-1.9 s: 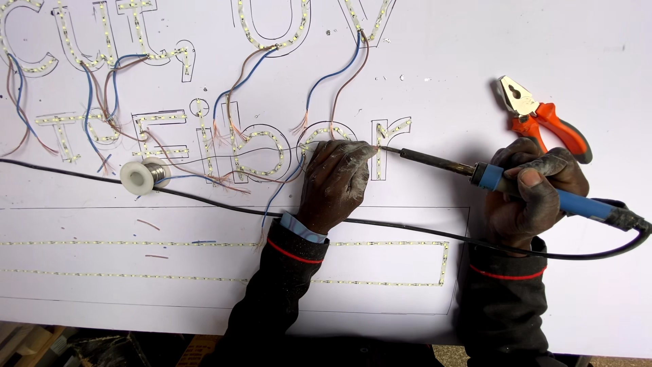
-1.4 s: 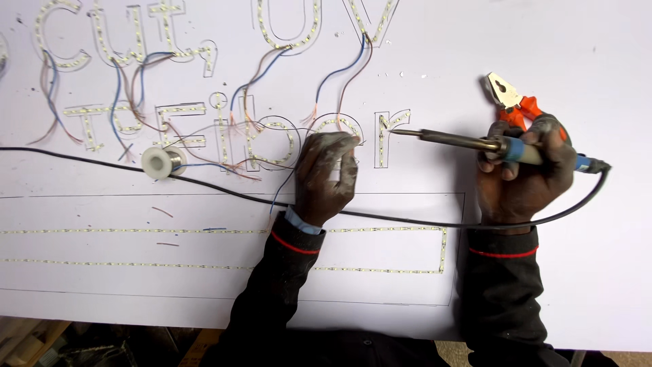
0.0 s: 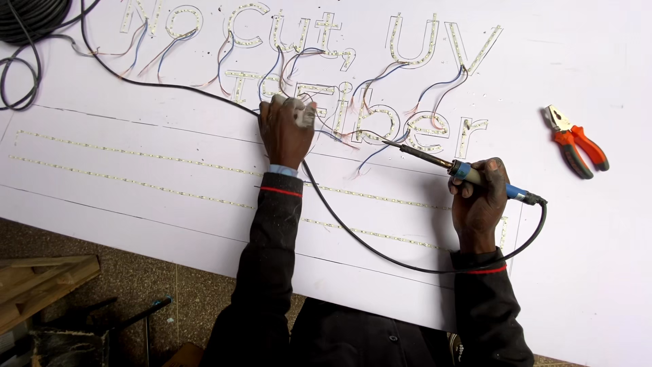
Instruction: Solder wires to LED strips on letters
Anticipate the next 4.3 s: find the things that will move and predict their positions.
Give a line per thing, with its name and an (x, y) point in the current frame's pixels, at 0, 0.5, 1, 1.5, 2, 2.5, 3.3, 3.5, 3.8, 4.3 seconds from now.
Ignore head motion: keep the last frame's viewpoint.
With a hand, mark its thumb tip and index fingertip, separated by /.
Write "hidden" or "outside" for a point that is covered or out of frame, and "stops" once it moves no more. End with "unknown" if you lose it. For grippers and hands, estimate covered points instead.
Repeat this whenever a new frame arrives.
blue-handled soldering iron: (464, 171) (492, 168) (489, 168) (483, 168) (563, 135) (558, 106) (555, 116) (558, 118) (561, 135) (561, 136)
white spool of solder wire: (284, 101) (276, 86) (273, 88) (275, 88) (285, 103) (295, 118) stops
short brown wire: hidden hidden hidden hidden (311, 40) (448, 138) (456, 135) (453, 134) (455, 136) (472, 131)
left hand: (314, 105)/(302, 110) (303, 108)/(303, 107) (308, 119)/(304, 113) (317, 105)/(309, 103) outside (452, 140)/(460, 133) (460, 137)/(465, 135) (452, 137)/(453, 135) (440, 146)/(445, 151) (467, 133)/(465, 139)
right hand: (492, 163)/(477, 167) (523, 161)/(507, 164) (520, 161)/(503, 164) (515, 162)/(498, 165) (592, 144)/(573, 144) (576, 112)/(573, 109) (574, 120)/(569, 118) (575, 125)/(572, 123) (583, 125)/(574, 134) (582, 126)/(569, 135)

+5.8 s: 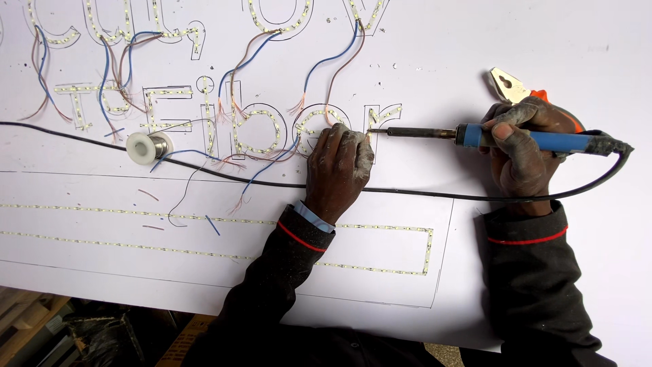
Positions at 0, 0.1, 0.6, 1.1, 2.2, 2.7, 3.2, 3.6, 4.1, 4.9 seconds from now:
blue-handled soldering iron: (474, 136) (477, 132) (480, 128) (528, 110) (505, 112) (373, 151) (276, 192) (156, 245) (140, 266) (248, 271)
short brown wire: (366, 135) (366, 133) (368, 128) hidden hidden (310, 166) (310, 166) (310, 166) (310, 166) hidden
short blue wire: (189, 152) (189, 152) (189, 152) (189, 152) (189, 152) (189, 152) (184, 151) (182, 218) (179, 232) (161, 245)
left hand: (363, 136)/(359, 149) (362, 134)/(359, 147) (353, 134)/(354, 148) (354, 137)/(354, 147) (360, 146)/(361, 127) (159, 176)/(158, 161) (139, 187)/(142, 192) (161, 269)/(162, 271) (151, 290)/(162, 283) (83, 315)/(101, 295)
right hand: (496, 124)/(500, 135) (502, 123)/(497, 129) (509, 116)/(504, 128) (566, 103)/(551, 111) (534, 112)/(532, 119) (400, 168)/(400, 148) (297, 227)/(306, 185) (166, 284)/(157, 260) (156, 292)/(140, 288) (249, 306)/(249, 282)

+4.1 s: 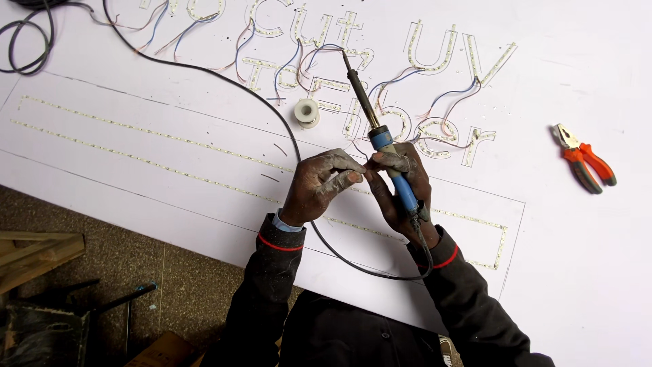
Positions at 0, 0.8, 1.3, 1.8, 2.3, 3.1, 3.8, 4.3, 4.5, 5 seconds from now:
blue-handled soldering iron: (382, 141) (472, 150) (565, 170) (544, 174) (552, 166) stops
short blue wire: (361, 153) (376, 144) (469, 147) (462, 149) (466, 148) stops
left hand: (359, 171)/(363, 171) (366, 145)/(365, 144) (482, 147)/(478, 146) (468, 150)/(468, 152) (469, 147)/(473, 151) (471, 146)/(476, 148) (474, 143)/(475, 150) (467, 145)/(473, 149) (466, 148)/(471, 148) (463, 153)/(468, 155)
right hand: (367, 171)/(376, 156) (458, 180)/(457, 166) (581, 182)/(580, 173) (563, 180)/(561, 175) (579, 171)/(565, 172) stops

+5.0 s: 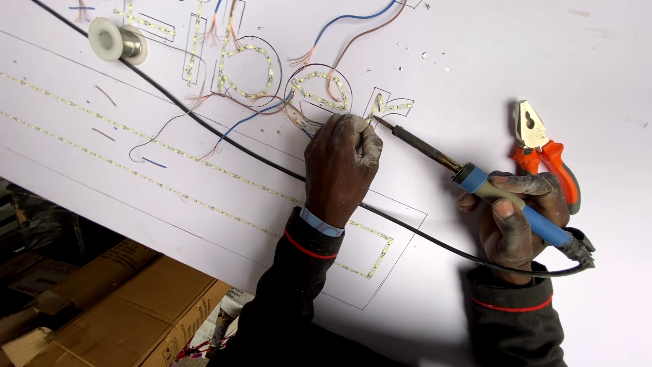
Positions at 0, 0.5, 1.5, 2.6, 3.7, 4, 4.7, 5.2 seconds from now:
blue-handled soldering iron: (474, 179) (469, 179) (480, 177) (614, 227) (574, 170) (471, 215) (154, 156) (121, 171)
short blue wire: (368, 118) (367, 119) (370, 119) hidden (304, 167) stops
left hand: (358, 133)/(359, 140) (361, 133)/(360, 142) (362, 132)/(358, 142) (361, 134)/(362, 140) (255, 192)/(248, 188) (189, 179)/(166, 179) (89, 95)/(84, 71) (63, 117)/(77, 104)
right hand: (501, 203)/(501, 189) (494, 205)/(492, 190) (507, 201)/(503, 188) (594, 294)/(636, 251) (496, 181)/(525, 172) (406, 201)/(430, 212) (139, 160)/(135, 170) (108, 170)/(102, 184)

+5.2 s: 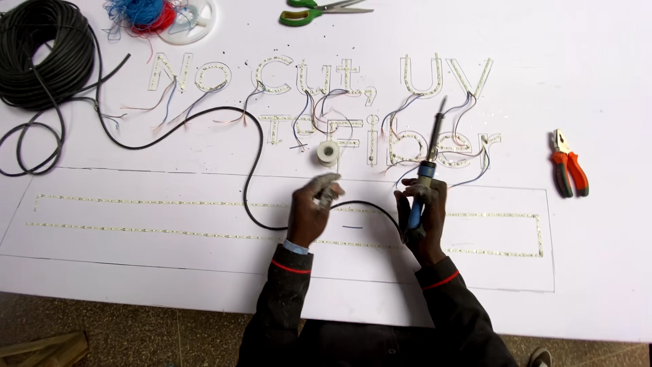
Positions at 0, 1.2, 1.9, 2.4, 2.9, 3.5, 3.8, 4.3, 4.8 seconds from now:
blue-handled soldering iron: (426, 172) (410, 176) (467, 149) (483, 122) (488, 136) (489, 133) (477, 124) (468, 129) (468, 128)
blue and brown wire pair: (407, 172) (407, 172) (407, 172) (407, 172) (407, 172) (407, 172) (407, 172) (429, 163) (432, 160)
left hand: (335, 185)/(340, 177) (327, 198)/(331, 199) (400, 134)/(398, 129) (392, 137)/(389, 135) (375, 125)/(373, 126) (389, 145)/(383, 148) (408, 171)/(415, 152) (423, 176)/(423, 154) (432, 179)/(429, 150)
right hand: (397, 189)/(407, 191) (408, 190)/(408, 199) (464, 163)/(463, 166) (496, 133)/(495, 127) (518, 145)/(500, 137) (522, 138)/(501, 132) (512, 128)/(489, 122) (500, 128)/(481, 126) (500, 128)/(479, 126)

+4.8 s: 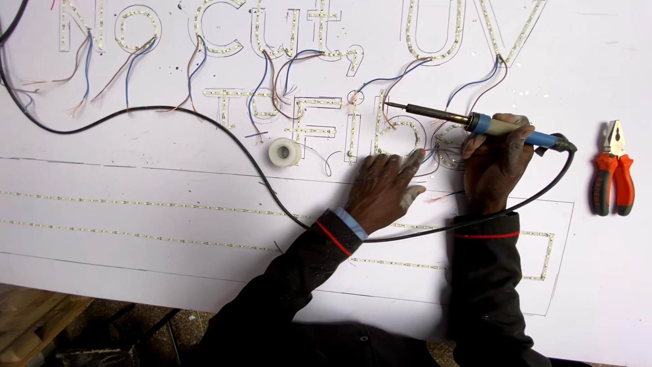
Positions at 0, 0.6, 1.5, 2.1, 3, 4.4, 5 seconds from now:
blue-handled soldering iron: (483, 123) (476, 126) (433, 138) (444, 147) (454, 151) (489, 186) (506, 176)
blue and brown wire pair: (429, 161) (428, 162) (410, 189) (424, 194) (421, 184) stops
left hand: (424, 189)/(424, 152) (424, 186)/(414, 149) (369, 185)/(368, 176) (408, 186)/(412, 160) (371, 183)/(380, 157) (384, 167)/(381, 173) (388, 173)/(404, 160)
right hand: (528, 131)/(500, 121) (523, 129)/(493, 123) (464, 162)/(452, 135) (467, 175)/(461, 149) (482, 177)/(470, 153) (540, 189)/(509, 187) (553, 191)/(522, 177)

